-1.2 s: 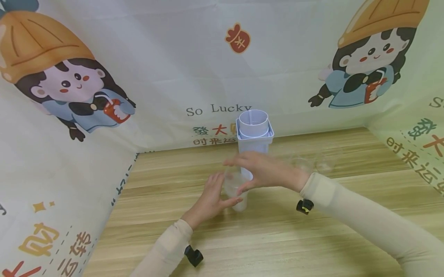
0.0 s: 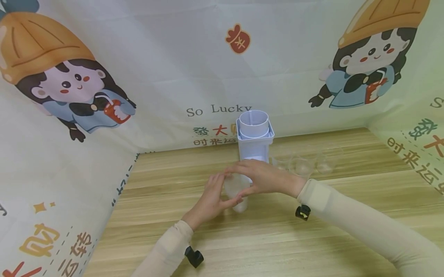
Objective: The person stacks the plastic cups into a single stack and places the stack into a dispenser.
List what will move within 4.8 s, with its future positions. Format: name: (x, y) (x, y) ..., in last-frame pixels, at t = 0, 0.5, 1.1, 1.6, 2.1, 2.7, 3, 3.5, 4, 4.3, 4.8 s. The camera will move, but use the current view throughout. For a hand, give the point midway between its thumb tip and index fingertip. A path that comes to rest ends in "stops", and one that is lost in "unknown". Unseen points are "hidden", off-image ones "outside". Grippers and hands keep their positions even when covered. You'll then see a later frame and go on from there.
clear plastic cup: (299, 180) (299, 180) (299, 180) (299, 180) (300, 174) (300, 174) (301, 174) (301, 175) (303, 180) (301, 181) (286, 183)
right hand: (225, 181) (229, 180) (250, 178) (270, 172) (282, 164) (284, 164) (284, 164) (284, 165) (286, 170) (283, 171) (270, 172)

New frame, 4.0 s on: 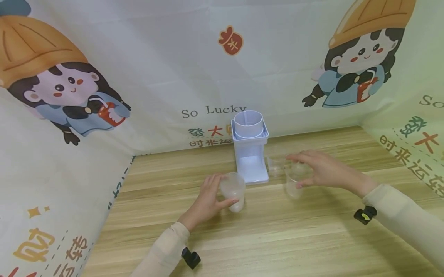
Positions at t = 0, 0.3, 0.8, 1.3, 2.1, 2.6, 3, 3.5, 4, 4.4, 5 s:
clear plastic cup: (297, 178) (295, 180) (280, 182) (268, 182) (260, 179) (258, 174) (256, 169) (253, 164) (242, 164) (234, 167) (233, 177)
right hand: (281, 169) (278, 170) (265, 172) (255, 172) (247, 171) (245, 166) (244, 162) (241, 157) (230, 157) (223, 160) (221, 170)

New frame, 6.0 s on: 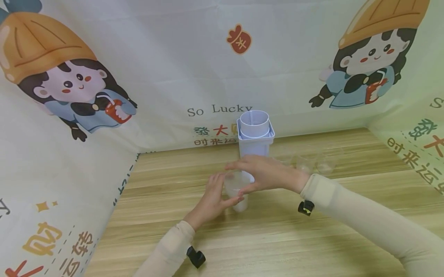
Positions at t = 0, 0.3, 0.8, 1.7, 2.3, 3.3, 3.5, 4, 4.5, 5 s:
right hand: (226, 178) (227, 179) (228, 180) (246, 177) (265, 180) (290, 167) (296, 161) (307, 149) (314, 146) (315, 147)

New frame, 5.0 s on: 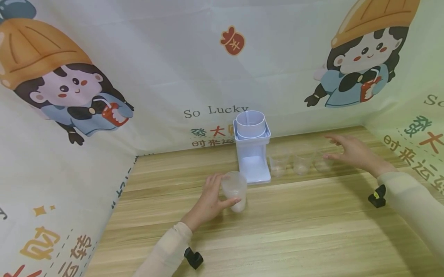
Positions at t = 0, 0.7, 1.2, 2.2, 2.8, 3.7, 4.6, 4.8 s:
clear plastic cup: (326, 156) (331, 162) (325, 165) (309, 170) (298, 174) (278, 183) (263, 179) (261, 172)
right hand: (311, 146) (315, 151) (313, 157) (298, 161) (286, 165) (266, 174) (252, 170) (251, 164)

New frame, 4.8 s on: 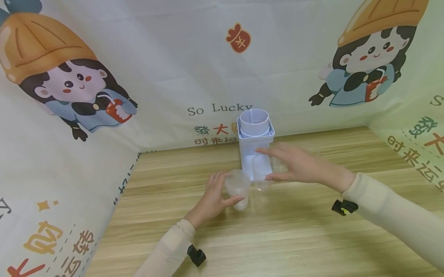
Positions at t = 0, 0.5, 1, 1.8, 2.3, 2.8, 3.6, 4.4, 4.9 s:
clear plastic cup: (264, 171) (257, 159) (240, 163) (238, 180) (238, 186) stops
right hand: (255, 163) (246, 152) (231, 157) (228, 173) (228, 177) (231, 178) (257, 181) (273, 172) (270, 155)

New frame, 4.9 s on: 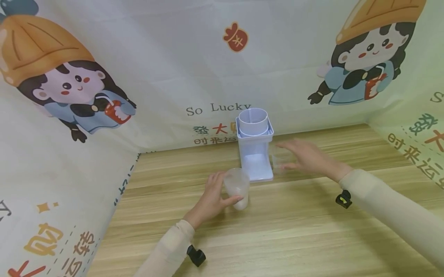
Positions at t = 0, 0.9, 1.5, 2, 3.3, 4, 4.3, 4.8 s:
clear plastic cup: (281, 160) (280, 158) (288, 161) (292, 170) (243, 161) (237, 184) stops
right hand: (269, 155) (267, 149) (274, 151) (277, 161) (231, 151) (224, 174) stops

